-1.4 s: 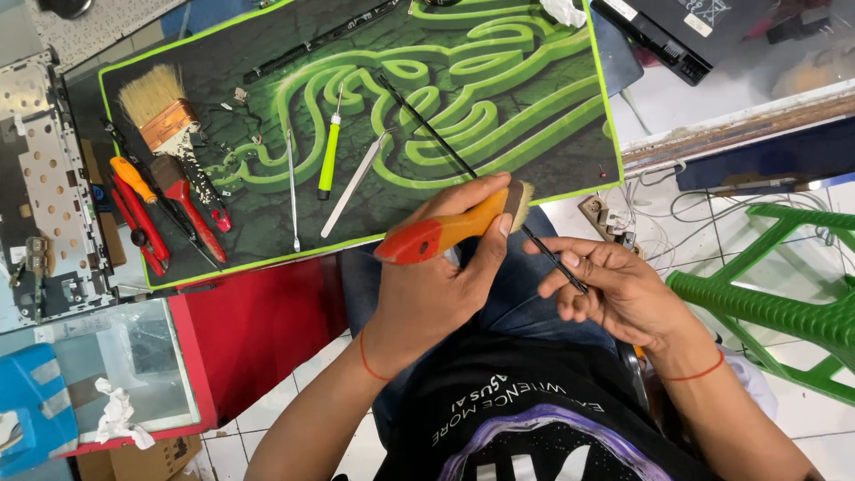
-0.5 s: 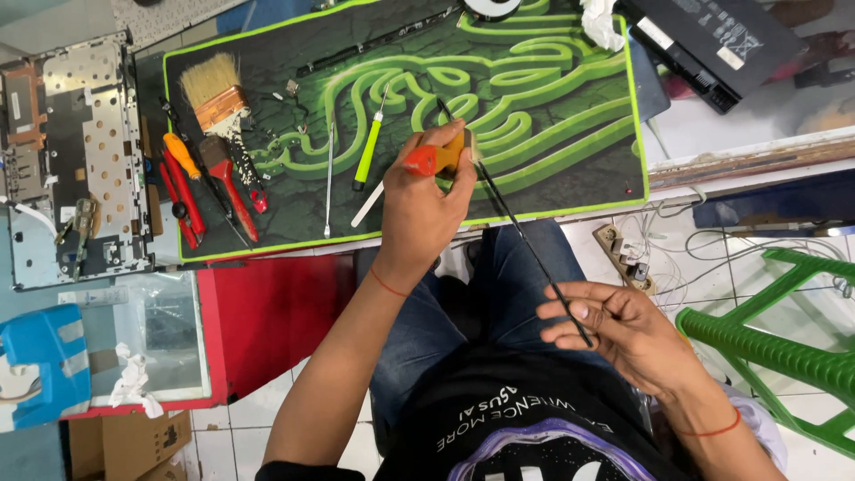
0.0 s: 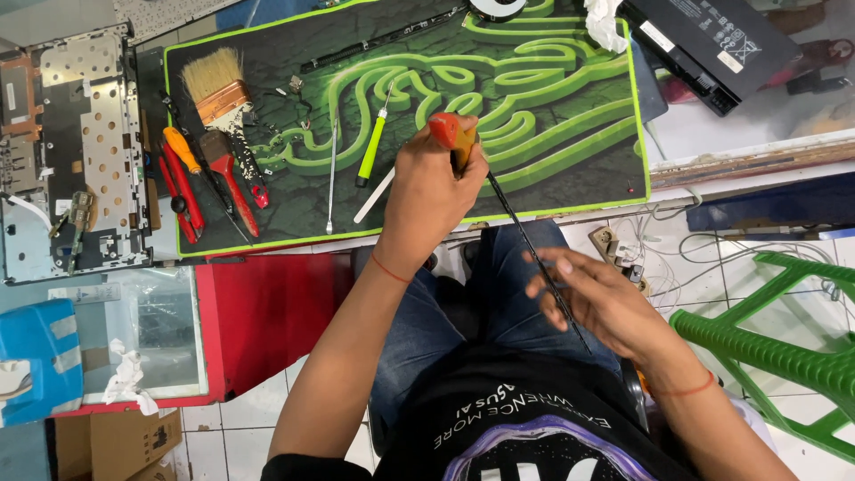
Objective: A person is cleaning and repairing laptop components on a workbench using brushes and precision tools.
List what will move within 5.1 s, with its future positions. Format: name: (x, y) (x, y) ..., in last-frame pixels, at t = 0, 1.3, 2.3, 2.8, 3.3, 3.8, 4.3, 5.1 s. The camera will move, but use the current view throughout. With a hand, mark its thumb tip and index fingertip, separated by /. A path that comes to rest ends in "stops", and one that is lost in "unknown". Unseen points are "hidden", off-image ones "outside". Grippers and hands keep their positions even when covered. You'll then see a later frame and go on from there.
wooden paintbrush with red-tipped yellow handle: (457, 138) (494, 216) (332, 160) (320, 179) stops
long thin black plastic strip: (521, 234) (541, 255) (561, 242) (568, 247) stops
silver curved tweezers: (378, 191) (378, 191) (378, 191) (419, 154) (448, 173) (457, 164) stops
left hand: (475, 148)/(471, 121) (520, 226)/(522, 207) (341, 169)/(333, 153) (424, 167)/(413, 148) (448, 174)/(474, 162) (482, 157)/(485, 154) stops
right hand: (558, 261)/(530, 253) (546, 265)/(529, 260) (560, 244)/(549, 250) (564, 247)/(553, 255) (572, 250)/(557, 262) stops

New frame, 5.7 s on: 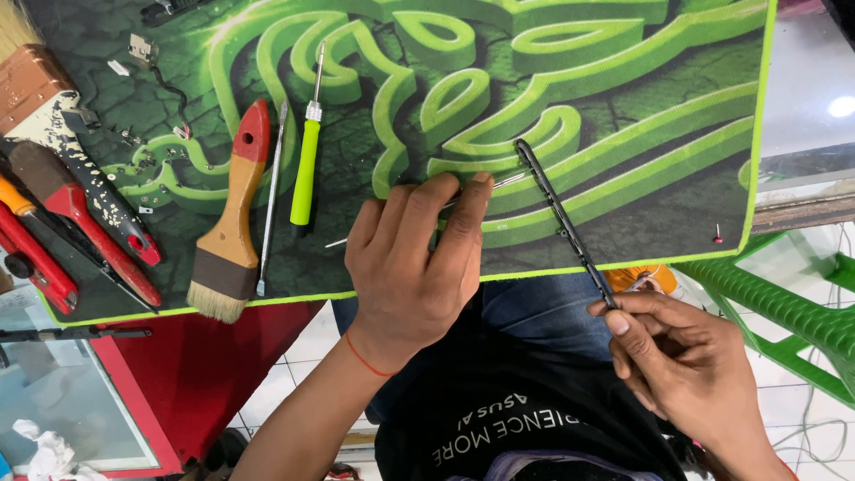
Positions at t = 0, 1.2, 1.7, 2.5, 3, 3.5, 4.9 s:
silver curved tweezers: (436, 208) (427, 193) (428, 196) (433, 200) (433, 199) (447, 210) (450, 194)
left hand: (473, 193)/(485, 182) (457, 168)/(471, 162) (462, 175)/(471, 168) (469, 188)/(477, 173) (468, 179)/(474, 162) (454, 203)/(492, 159) (462, 180)/(477, 147)
right hand: (613, 316)/(592, 314) (614, 317)/(593, 315) (614, 316)/(596, 312) (611, 318)/(594, 315) (613, 320)/(593, 315) (608, 315)/(591, 311) (601, 313)/(587, 282)

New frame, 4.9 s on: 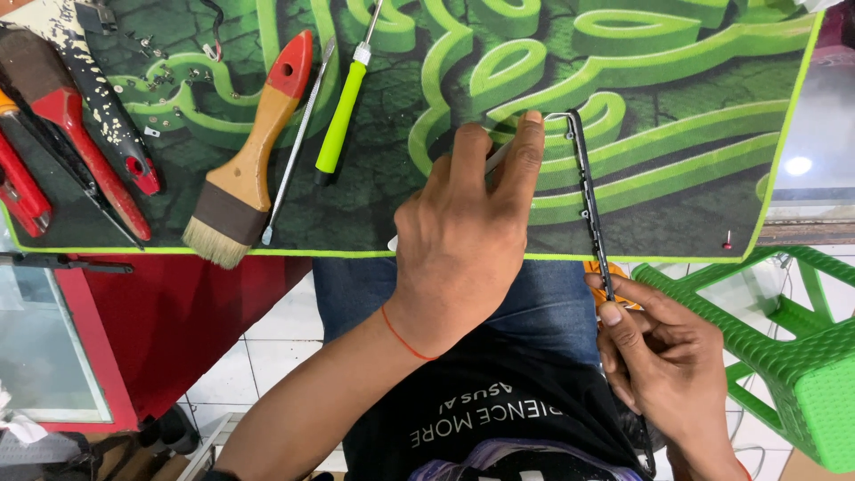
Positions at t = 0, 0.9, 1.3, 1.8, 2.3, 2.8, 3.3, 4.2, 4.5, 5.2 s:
silver curved tweezers: (489, 164) (498, 177) (495, 171) (502, 182) (507, 197) (506, 195) (504, 169) (485, 163) (449, 128) (437, 127)
left hand: (502, 152)/(527, 119) (503, 177)/(532, 136) (500, 168)/(530, 127) (506, 190)/(536, 141) (518, 209)/(542, 156) (517, 205)/(541, 154) (516, 190)/(536, 125) (489, 175)/(522, 123) (450, 117)/(470, 99) (251, 173)/(219, 170)
right hand: (605, 307)/(593, 277) (603, 305)/(589, 275) (602, 304)/(589, 276) (600, 304)/(586, 276) (598, 301)/(584, 275) (598, 301)/(584, 275) (601, 300)/(585, 273) (602, 300)/(589, 271) (607, 300)/(592, 272) (600, 306)/(578, 289)

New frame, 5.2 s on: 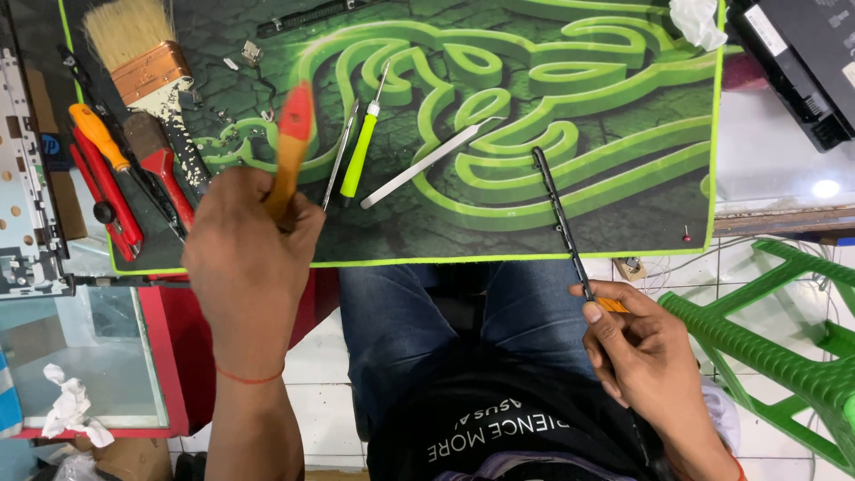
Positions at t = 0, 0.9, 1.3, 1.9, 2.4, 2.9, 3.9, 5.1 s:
wooden paintbrush with red-tipped yellow handle: (283, 180) (533, 187) (587, 264) (339, 241) (308, 356) (312, 392) (343, 381) (292, 404)
long thin black plastic strip: (588, 291) (595, 290) (596, 298) (587, 311) (548, 340) (504, 367) (550, 338) outside
left hand: (291, 202)/(268, 198) (567, 193)/(545, 183) (594, 274)/(577, 266) (399, 253)/(364, 235) (314, 346)/(314, 336) (312, 377)/(314, 375) (343, 369)/(346, 356) (283, 393)/(291, 384)
right hand: (588, 306)/(570, 294) (597, 311)/(587, 271) (593, 312)/(581, 268) (597, 341)/(580, 293) (570, 381)/(534, 334) (536, 426)/(502, 363) (586, 437)/(528, 365) outside

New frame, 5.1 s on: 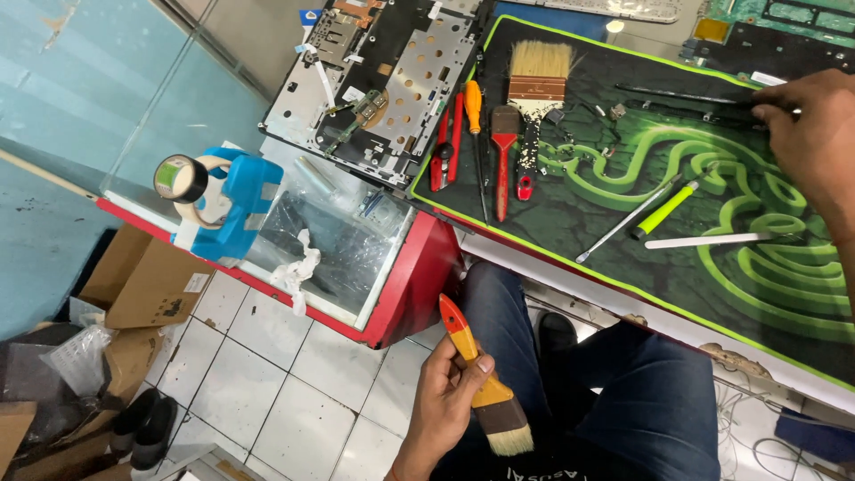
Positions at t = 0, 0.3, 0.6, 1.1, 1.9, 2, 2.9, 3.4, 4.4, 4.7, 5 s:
wooden paintbrush with red-tipped yellow handle: (481, 374) (418, 341) (419, 290) (435, 254) (619, 298) (646, 302) (733, 331) (814, 314) (839, 388) outside outside
long thin black plastic strip: (728, 100) (707, 100) (747, 110) stops
black hinge strip with tape and wires: (419, 207) (419, 207) (419, 207) (499, 252) (675, 351) (697, 360) (806, 345) (811, 352) (797, 358) stops
left hand: (489, 359)/(484, 357) (425, 332)/(435, 329) (429, 289)/(427, 277) (442, 236)/(452, 231) (673, 298)/(652, 284) (699, 303)/(677, 288) (793, 319)/(766, 318) (852, 342)/(853, 307) outside outside outside
right hand: (758, 104)/(760, 95) (729, 92)/(755, 142) (705, 140)/(694, 191) (841, 319)/(779, 332) (779, 465)/(810, 415) outside/(835, 432) (850, 430)/outside (841, 437)/outside (809, 436)/(845, 439) (810, 445)/(837, 447) (813, 452)/(836, 443)

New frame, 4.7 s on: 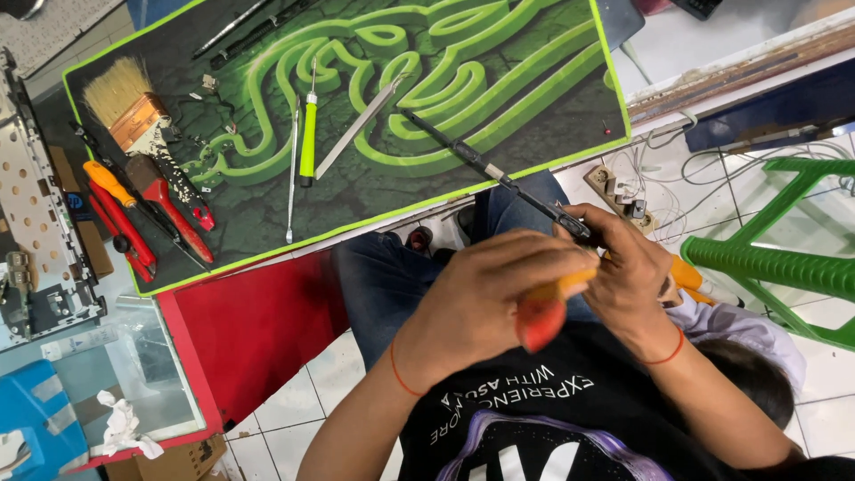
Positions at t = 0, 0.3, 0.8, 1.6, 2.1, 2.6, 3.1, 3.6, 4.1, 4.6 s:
wooden paintbrush with red-tipped yellow handle: (561, 291) (532, 297) (477, 206) (358, 216) (207, 389) (107, 450) (124, 438) (122, 436) (126, 431) (128, 429)
black hinge strip with tape and wires: (497, 175) (493, 177) (502, 174) (513, 170) (449, 178) (355, 166) outside outside (234, 0) (234, 0)
left hand: (580, 298)/(594, 268) (567, 298)/(580, 277) (481, 196)/(501, 181) (391, 198)/(380, 181) (244, 350)/(239, 345) (139, 410)/(167, 434) (146, 402)/(182, 415) (148, 402)/(163, 400) stops
right hand: (559, 231)/(575, 218) (559, 239)/(573, 215) (578, 222)/(581, 210) (579, 217)/(588, 202) (546, 217)/(531, 229) (457, 265)/(438, 262) outside outside (144, 187)/(151, 175) (160, 148)/(161, 136)

